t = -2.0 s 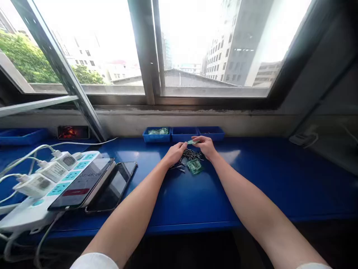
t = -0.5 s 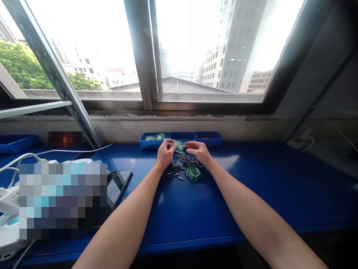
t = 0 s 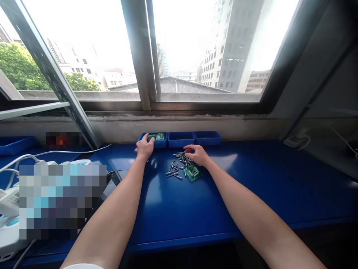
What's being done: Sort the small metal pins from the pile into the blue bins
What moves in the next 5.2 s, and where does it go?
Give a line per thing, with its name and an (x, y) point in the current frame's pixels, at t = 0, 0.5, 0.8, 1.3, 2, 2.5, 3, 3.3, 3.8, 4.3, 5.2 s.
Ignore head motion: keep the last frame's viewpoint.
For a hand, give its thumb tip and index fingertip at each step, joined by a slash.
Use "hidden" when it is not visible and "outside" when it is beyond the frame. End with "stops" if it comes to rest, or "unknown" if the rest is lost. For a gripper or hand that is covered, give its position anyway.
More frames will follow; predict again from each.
green circuit board: (192, 173) (192, 173) (192, 173) (192, 173) (192, 173) (181, 149) (180, 147) (174, 142) (154, 137) hidden hidden
left hand: (154, 137)/(150, 134) (164, 145)/(163, 142) (180, 154)/(182, 151) (183, 157)/(186, 153) (183, 154)/(183, 150) (186, 152)/(183, 152) (181, 150)/(180, 145) (175, 144)/(172, 142) (164, 143)/(154, 135) (165, 145)/(156, 137) (183, 156)/(184, 153)
right hand: (186, 154)/(183, 149) (185, 154)/(183, 151) (182, 158)/(181, 155) (183, 155)/(182, 155) (186, 170)/(187, 166) (184, 145)/(187, 146) (183, 149)/(184, 147) (186, 148)/(186, 142) (184, 151)/(186, 144) (182, 154)/(184, 145) (181, 159)/(181, 158)

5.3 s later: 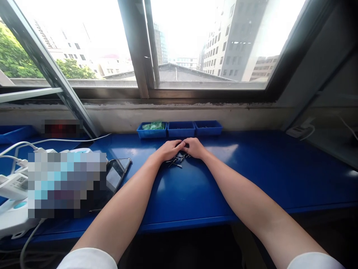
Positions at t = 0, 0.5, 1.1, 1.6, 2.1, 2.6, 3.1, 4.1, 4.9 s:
small metal pin: hidden hidden (182, 137) (181, 138) (187, 132) hidden hidden hidden hidden
small metal pin: hidden hidden hidden hidden hidden hidden hidden (181, 141) (193, 127)
left hand: (184, 145)/(186, 144) (184, 143)/(183, 145) (184, 143)/(183, 140) (179, 138)/(180, 139) (169, 133)/(169, 133) (169, 141)/(172, 142) (173, 142)/(175, 142) (180, 144)/(182, 140) (176, 141)/(175, 139)
right hand: (181, 148)/(180, 148) (182, 145)/(179, 145) (181, 137)/(183, 136) (184, 138)/(183, 136) (190, 134)/(188, 131) (189, 139)/(189, 126) (191, 139)/(186, 136) (183, 140)/(184, 142) (194, 133)/(194, 129)

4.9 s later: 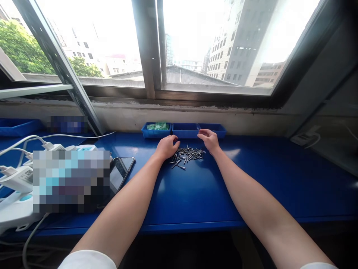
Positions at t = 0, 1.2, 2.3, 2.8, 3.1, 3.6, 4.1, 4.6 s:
small metal pin: hidden hidden (185, 142) (186, 142) (191, 134) (211, 126) hidden hidden
left hand: (180, 142)/(179, 140) (180, 148)/(178, 148) (183, 141)/(184, 142) (183, 142)/(185, 143) (182, 142)/(184, 140) (179, 147)/(180, 146) (182, 149)/(181, 150) (182, 146)/(182, 148)
right hand: (198, 135)/(198, 131) (188, 147)/(189, 148) (187, 142)/(188, 144) (191, 142)/(188, 143) (197, 134)/(194, 135) (205, 133)/(209, 127) (199, 136)/(201, 129) (185, 145)/(184, 143)

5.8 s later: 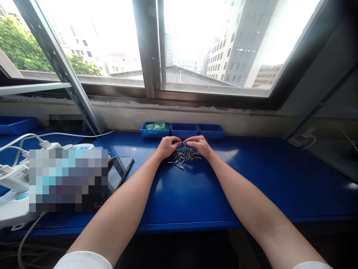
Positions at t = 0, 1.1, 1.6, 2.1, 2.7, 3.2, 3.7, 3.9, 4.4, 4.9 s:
left hand: (182, 143)/(182, 143) (187, 151)/(189, 150) (185, 150)/(188, 150) (185, 150)/(187, 150) (184, 151)/(188, 151) (184, 151)/(188, 151) (188, 150)/(188, 150) (186, 150)/(186, 152) (184, 144)/(185, 146) (185, 140)/(184, 143)
right hand: (187, 143)/(183, 143) (190, 142)/(193, 130) (188, 147)/(183, 146) (190, 147)/(184, 148) (189, 148)/(187, 148) (188, 149)/(187, 150) (188, 149)/(187, 150) (187, 151)/(187, 151) (188, 145)/(188, 146) (188, 142)/(188, 144)

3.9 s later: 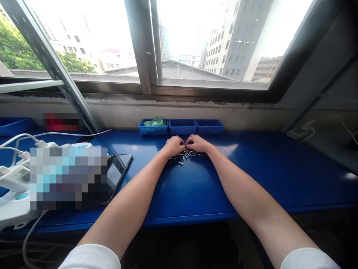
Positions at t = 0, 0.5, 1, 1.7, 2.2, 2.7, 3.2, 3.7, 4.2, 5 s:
small metal pin: hidden (185, 141) (185, 137) (205, 122) hidden hidden hidden hidden hidden hidden
left hand: (185, 146)/(185, 147) (183, 139)/(184, 142) (183, 135)/(182, 139) (169, 133)/(170, 134) (169, 135)/(172, 133) (174, 141)/(178, 141) (178, 143)/(180, 143) (178, 144)/(180, 143) (180, 135)/(179, 141) (179, 134)/(180, 133)
right hand: (186, 147)/(186, 147) (187, 140)/(187, 142) (187, 137)/(186, 139) (203, 132)/(205, 123) (205, 132)/(214, 117) (183, 143)/(184, 143) (182, 146)/(181, 146) (183, 143)/(183, 145) (184, 137)/(185, 135) (187, 136)/(186, 134)

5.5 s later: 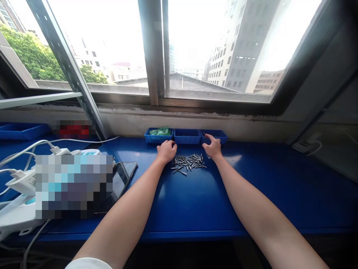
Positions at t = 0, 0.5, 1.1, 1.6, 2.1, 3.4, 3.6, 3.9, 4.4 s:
left hand: (176, 144)/(176, 144) (176, 146)/(178, 147) (181, 152)/(181, 151) (183, 153)/(182, 154) (186, 154)/(185, 153) (179, 146)/(176, 139) (180, 147)/(177, 141) (180, 148)/(178, 143) (190, 158)/(187, 148)
right hand: (205, 144)/(204, 135) (204, 146)/(207, 133) (205, 145)/(209, 133) (187, 153)/(185, 153) (188, 152)/(186, 153) (195, 146)/(195, 134) (195, 148)/(194, 135) (192, 149)/(194, 135) (190, 153)/(189, 148)

